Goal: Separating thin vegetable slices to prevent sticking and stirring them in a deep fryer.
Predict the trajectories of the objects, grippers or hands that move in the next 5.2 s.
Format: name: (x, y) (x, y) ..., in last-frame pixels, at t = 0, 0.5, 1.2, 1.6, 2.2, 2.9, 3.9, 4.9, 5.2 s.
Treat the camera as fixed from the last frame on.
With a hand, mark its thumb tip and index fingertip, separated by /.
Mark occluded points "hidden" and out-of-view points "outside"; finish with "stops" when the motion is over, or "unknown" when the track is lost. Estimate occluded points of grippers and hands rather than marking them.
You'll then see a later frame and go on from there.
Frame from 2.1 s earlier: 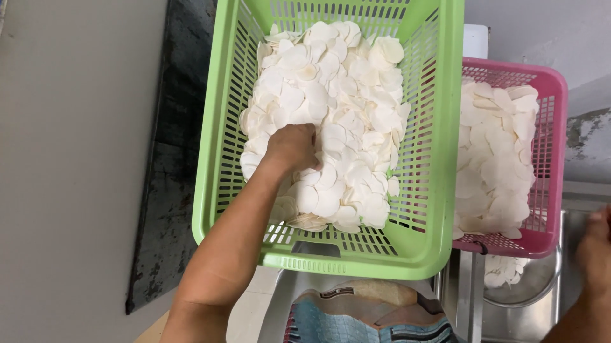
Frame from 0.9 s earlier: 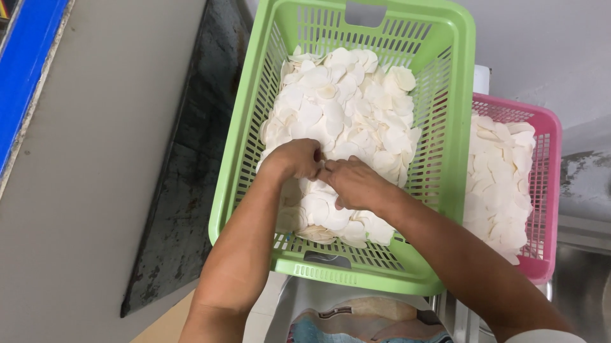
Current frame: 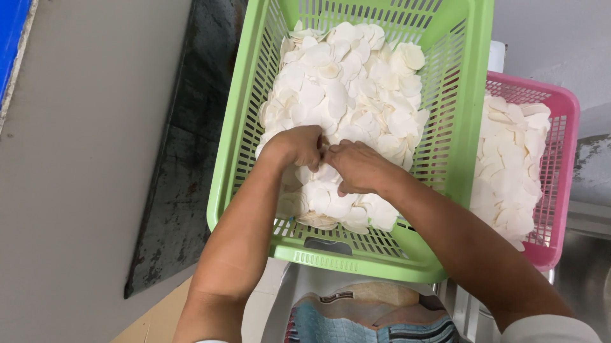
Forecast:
clump of thin white vegetable slices: hidden (335, 171) (369, 121) (359, 101) (335, 109) (323, 117) hidden hidden hidden
small white vegetable slice piece: hidden hidden hidden hidden (391, 89) (384, 93) (383, 136) hidden hidden
thin white vegetable slice: hidden hidden hidden hidden hidden hidden hidden (348, 114) (356, 128)
left hand: (315, 174)/(319, 153) (320, 178)/(324, 163) (353, 101)/(357, 97) (341, 94)/(343, 87) (321, 106)/(324, 84) (321, 108)/(319, 91) (340, 134)/(341, 120) (345, 113)/(335, 113) (339, 111)/(328, 115)
right hand: (341, 190)/(329, 166) (360, 203)/(350, 199) (375, 103)/(374, 99) (372, 104)/(367, 95) (385, 90)/(396, 73) (374, 108)/(374, 91) (385, 139)/(379, 135) (552, 303)/(551, 302) (575, 251)/(571, 252)

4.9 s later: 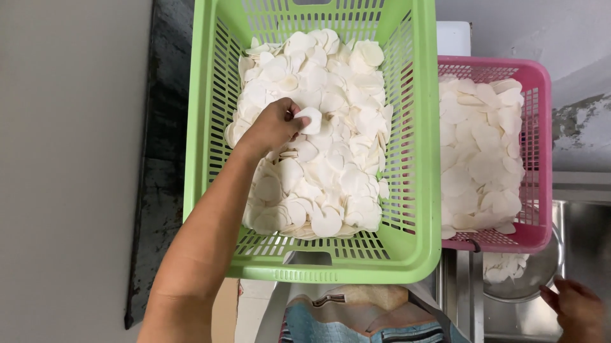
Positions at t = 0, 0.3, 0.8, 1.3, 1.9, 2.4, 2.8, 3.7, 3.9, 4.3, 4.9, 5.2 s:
thin white vegetable slice: (308, 120) (318, 133) (318, 133) hidden hidden hidden hidden hidden hidden hidden hidden hidden
stack of thin white vegetable slices: hidden hidden hidden (274, 191) (299, 135) (273, 107) (250, 106) (278, 109) (288, 108) (283, 112) hidden hidden
left hand: (306, 119)/(297, 121) (300, 118)/(289, 124) (272, 150)/(280, 152) (270, 217)/(267, 204) (281, 148)/(280, 144) (270, 119)/(265, 105) (259, 110)/(247, 102) (288, 114)/(273, 100) (280, 110)/(280, 105) (280, 100)/(270, 127) (286, 156)/(282, 138) (285, 171)/(288, 150)
right hand: (559, 279)/(558, 279) (572, 224)/(569, 224) (345, 185)/(336, 161) (291, 221)/(287, 208) (315, 148)/(304, 127) (346, 94)/(347, 96) (351, 130)/(349, 132) (312, 112)/(309, 103) (306, 115)/(309, 108) (328, 76)/(342, 101) (324, 110)/(330, 99) (320, 122)/(323, 110)

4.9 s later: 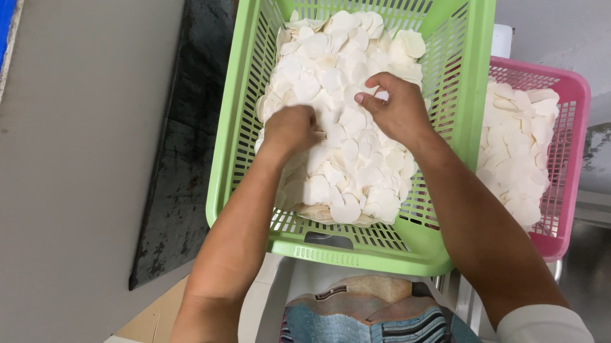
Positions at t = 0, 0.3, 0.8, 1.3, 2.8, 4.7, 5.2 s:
stack of thin white vegetable slices: hidden hidden (334, 114) (338, 111) (300, 85) hidden hidden
left hand: (315, 139)/(312, 120) (309, 154)/(314, 134) (330, 112)/(327, 102) (338, 113)/(331, 95) (295, 80)/(297, 83) (236, 145)/(222, 112) (180, 211)/(192, 220)
right hand: (363, 97)/(369, 86) (358, 108)/(361, 96) (347, 108)/(345, 101) (351, 106)/(352, 96) (362, 129)/(358, 123) outside outside/(601, 328)

